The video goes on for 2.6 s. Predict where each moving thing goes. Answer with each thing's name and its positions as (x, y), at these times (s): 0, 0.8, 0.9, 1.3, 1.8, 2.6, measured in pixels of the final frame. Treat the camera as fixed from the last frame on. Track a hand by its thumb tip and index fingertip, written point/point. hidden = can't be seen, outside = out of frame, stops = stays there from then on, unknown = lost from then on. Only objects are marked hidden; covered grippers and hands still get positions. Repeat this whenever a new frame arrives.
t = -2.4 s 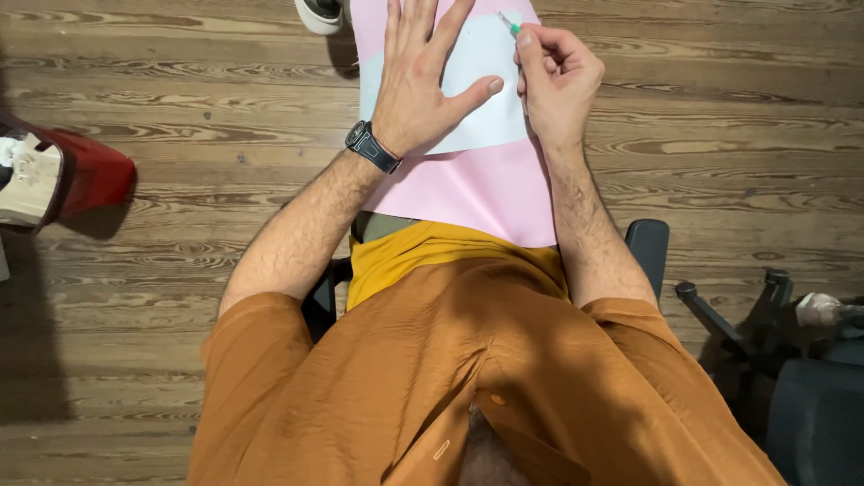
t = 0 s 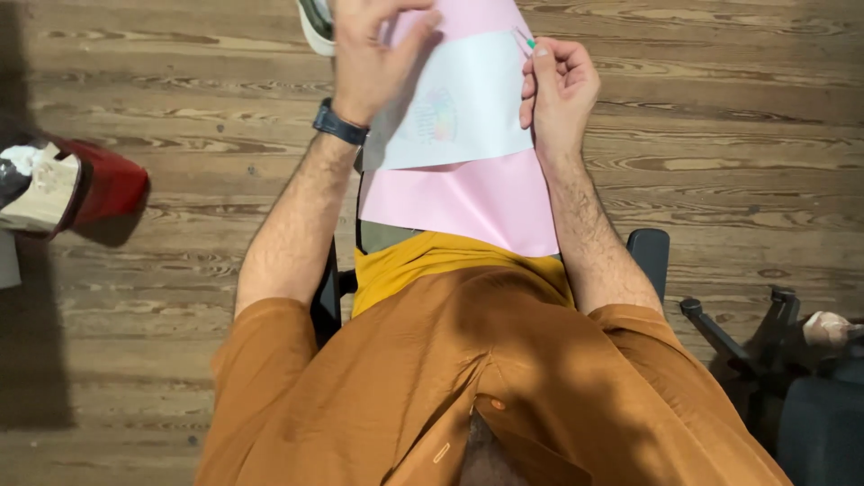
green-handled seam ripper: (531, 43) (544, 42) (542, 41) (547, 39) (558, 37) (588, 37)
left hand: (451, 32)/(444, 13) (516, 50)/(504, 32) (518, 38)/(505, 34) outside/(419, 6) outside (491, 74)/(466, 20)
right hand: (543, 50)/(541, 46) (557, 48)/(551, 44) (557, 49)/(550, 45) (557, 48)/(556, 42) (566, 48)/(566, 36) (597, 48)/(600, 32)

